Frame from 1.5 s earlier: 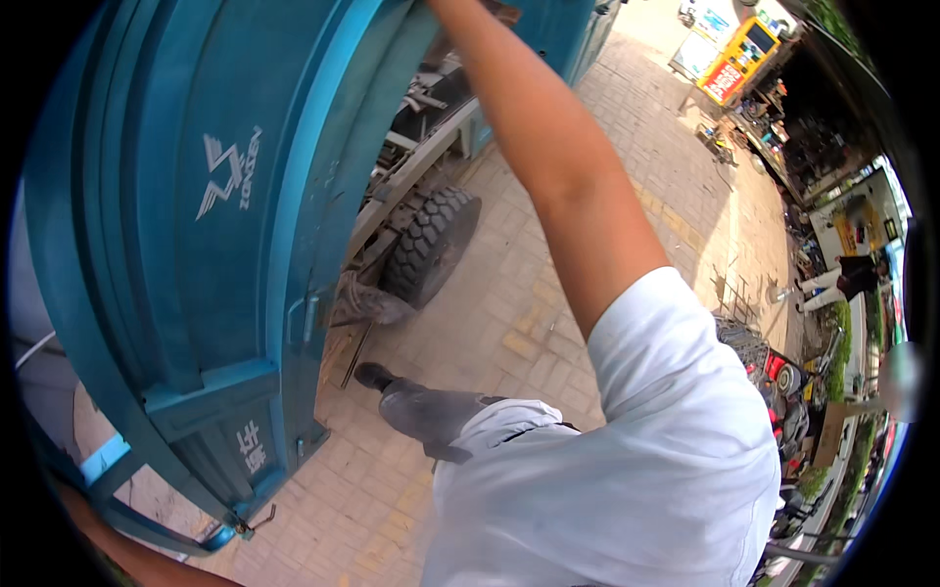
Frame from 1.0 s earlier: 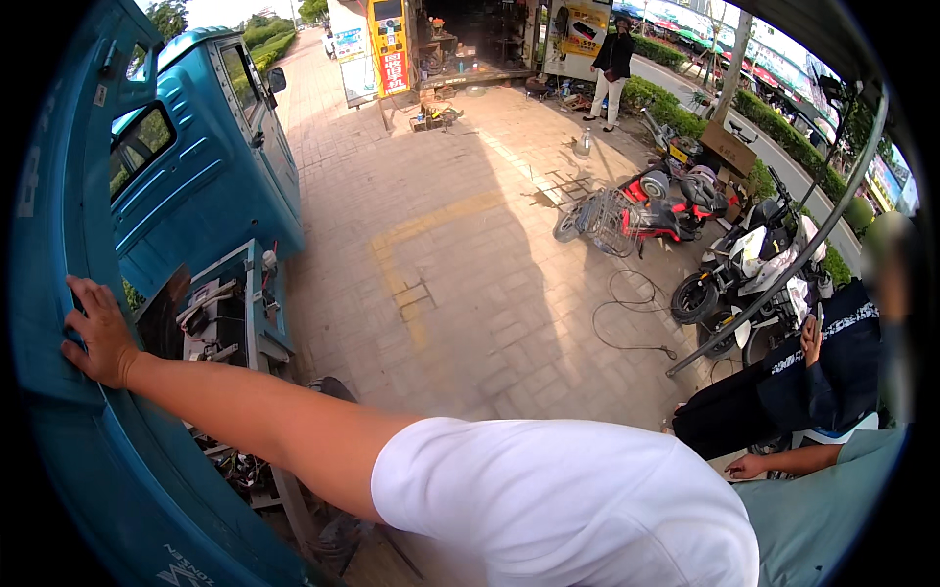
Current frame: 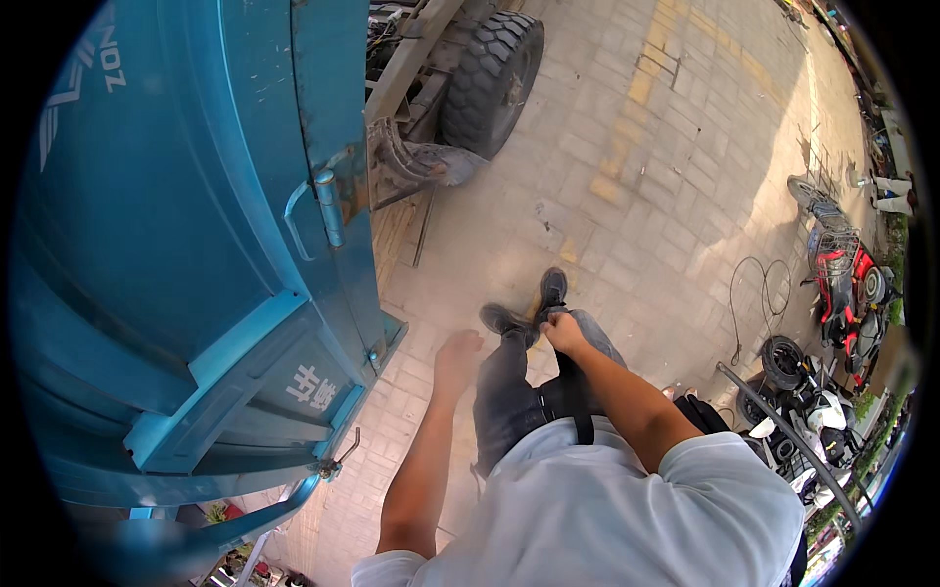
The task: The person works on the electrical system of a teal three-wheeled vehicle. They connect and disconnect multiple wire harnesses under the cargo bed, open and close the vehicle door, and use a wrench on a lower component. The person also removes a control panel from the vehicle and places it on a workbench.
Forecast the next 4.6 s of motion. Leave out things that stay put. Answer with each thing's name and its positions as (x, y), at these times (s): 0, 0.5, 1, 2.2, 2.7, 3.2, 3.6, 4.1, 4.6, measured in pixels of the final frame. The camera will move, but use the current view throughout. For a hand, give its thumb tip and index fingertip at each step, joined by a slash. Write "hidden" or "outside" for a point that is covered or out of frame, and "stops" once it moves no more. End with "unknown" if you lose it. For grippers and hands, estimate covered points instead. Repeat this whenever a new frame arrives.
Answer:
long metal jack handle: (423, 229) (423, 229) (437, 261) (455, 234) (449, 233) (449, 235) (447, 231) (441, 234) (485, 257)
left hand: (470, 334)/(476, 335) (416, 239)/(432, 240) (392, 241)/(405, 242) (459, 250)/(455, 258) (448, 249)/(449, 258) (457, 256)/(456, 266) (446, 256)/(441, 266) (444, 266)/(440, 275) (486, 310)/(477, 304)
right hand: (544, 328)/(548, 325) (474, 228)/(475, 220) (434, 244)/(436, 236) (454, 207)/(447, 219) (448, 212)/(437, 225) (437, 218)/(441, 224) (435, 222)/(440, 226) (430, 230)/(433, 236) (481, 272)/(488, 271)

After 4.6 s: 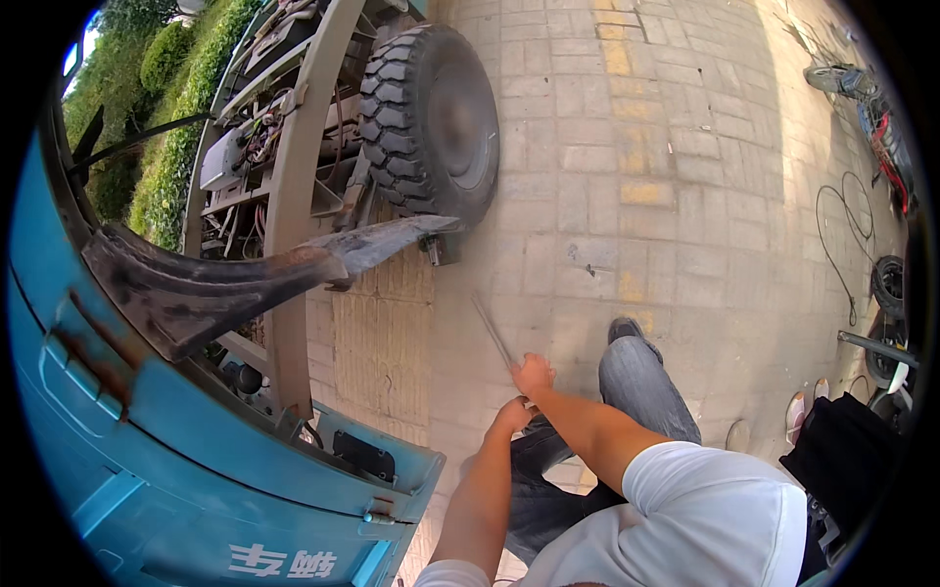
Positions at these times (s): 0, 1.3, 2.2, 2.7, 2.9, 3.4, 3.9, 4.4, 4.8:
long metal jack handle: (502, 349) (507, 384) stops
left hand: (539, 408)/(528, 402) (423, 38)/(431, 58) (267, 153)/(262, 168) (265, 146)/(259, 148) (259, 140)/(257, 146) (241, 148)/(243, 156) (244, 154)/(253, 157) (243, 148)/(248, 154) (244, 143)/(249, 150)
right hand: (516, 365)/(527, 360) outside/(486, 9) outside (266, 98)/(265, 103) (274, 126)/(276, 132) (254, 135)/(254, 139) (244, 135)/(246, 146) stops

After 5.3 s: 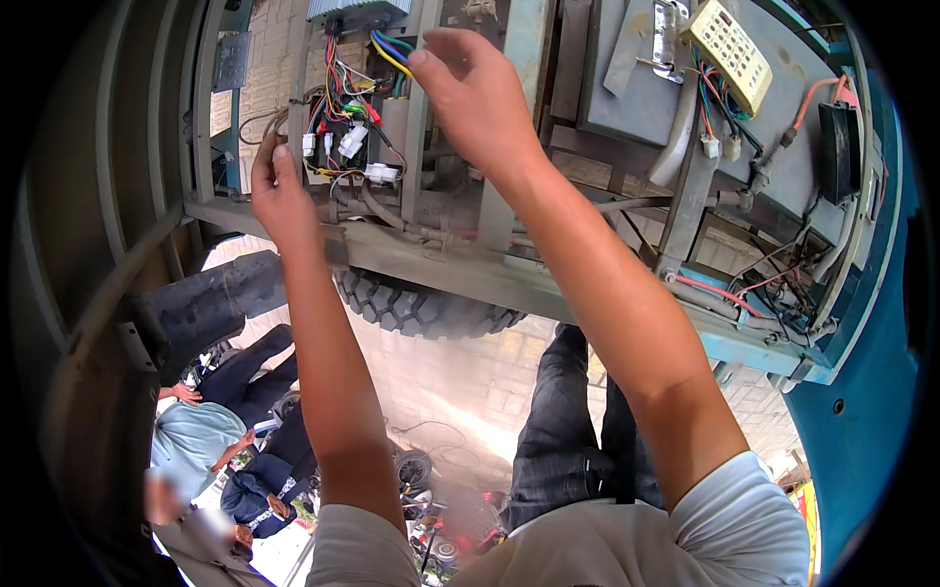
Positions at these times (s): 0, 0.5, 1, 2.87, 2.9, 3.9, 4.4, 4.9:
cream handheld tester with wires: (730, 54) (730, 54) (730, 54) (661, 506) (664, 505) (715, 514) (694, 482) (680, 517)
left hand: (280, 148)/(273, 136) (558, 440)/(557, 423) (602, 391)/(598, 383) (634, 566)/(638, 559) (635, 562)/(641, 553) (702, 564)/(705, 548) (698, 525)/(693, 512) (686, 518)/(677, 516)
right hand: (417, 59)/(432, 43) (664, 425)/(663, 405) (682, 475)/(686, 466) (671, 576)/(668, 562) (668, 582)/(669, 567) (765, 570)/(786, 556) unknown

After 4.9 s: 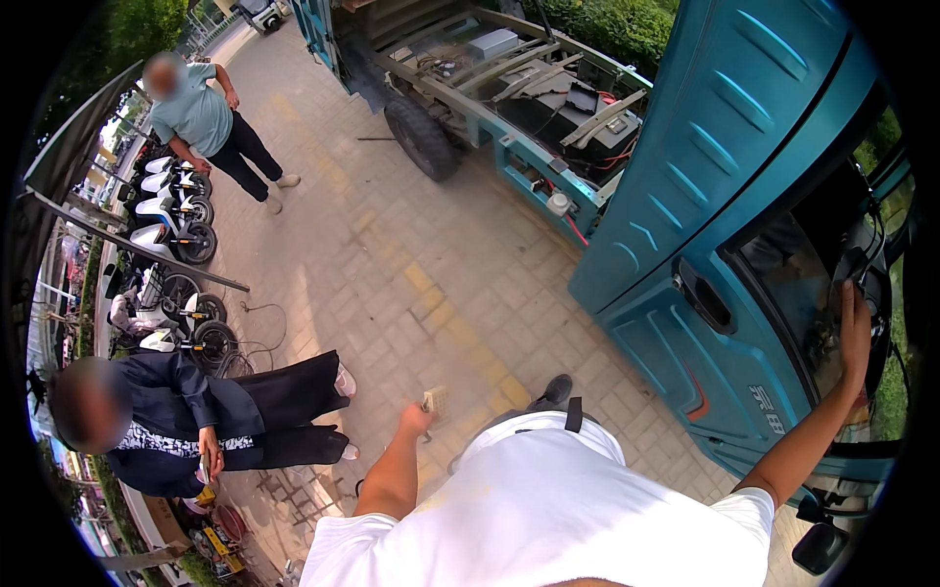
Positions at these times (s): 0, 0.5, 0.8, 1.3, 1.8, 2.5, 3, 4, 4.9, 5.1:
cream handheld tester with wires: (432, 402) (459, 458) (454, 440) (474, 432) (477, 430) (481, 428) (483, 439) stops
left hand: (438, 416)/(427, 414) (470, 464)/(461, 463) (460, 446)/(455, 445) (480, 440)/(473, 438) (472, 439)/(464, 437) (487, 435)/(477, 434) (489, 445)/(478, 445) stops
right hand: (848, 281)/(842, 288) (842, 260)/(836, 273) (843, 260)/(838, 264) (848, 272)/(840, 282) (830, 270)/(824, 286) (839, 270)/(834, 285) (841, 268)/(837, 278) stops

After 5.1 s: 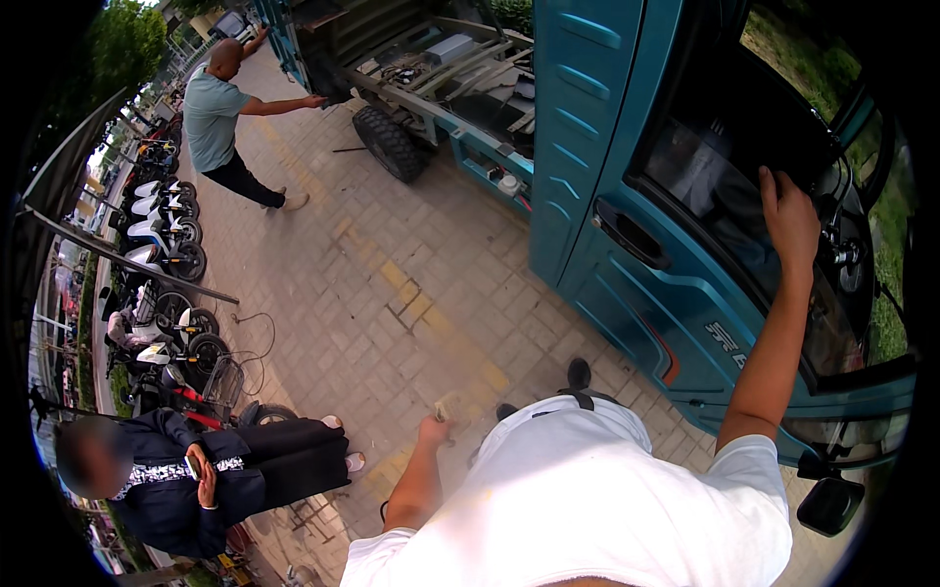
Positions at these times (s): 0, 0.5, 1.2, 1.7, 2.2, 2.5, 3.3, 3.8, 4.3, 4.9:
cream handheld tester with wires: (445, 408) (445, 406) (444, 405) (444, 406) (443, 406) (444, 402) (430, 358) (447, 403) (422, 491) outside
left hand: (456, 420)/(448, 421) (454, 420)/(447, 420) (453, 420)/(446, 419) (454, 421)/(447, 420) (452, 422)/(444, 421) (453, 418)/(446, 417) (425, 377)/(427, 369) (446, 424)/(444, 413) (420, 511)/(431, 503) outside
right hand: (766, 171)/(773, 188) (766, 171)/(772, 187) (766, 171)/(771, 187) (767, 171)/(772, 188) (766, 170)/(772, 188) (766, 169)/(773, 189) (546, 292)/(543, 289) (441, 386)/(432, 375) (429, 484)/(433, 480) outside

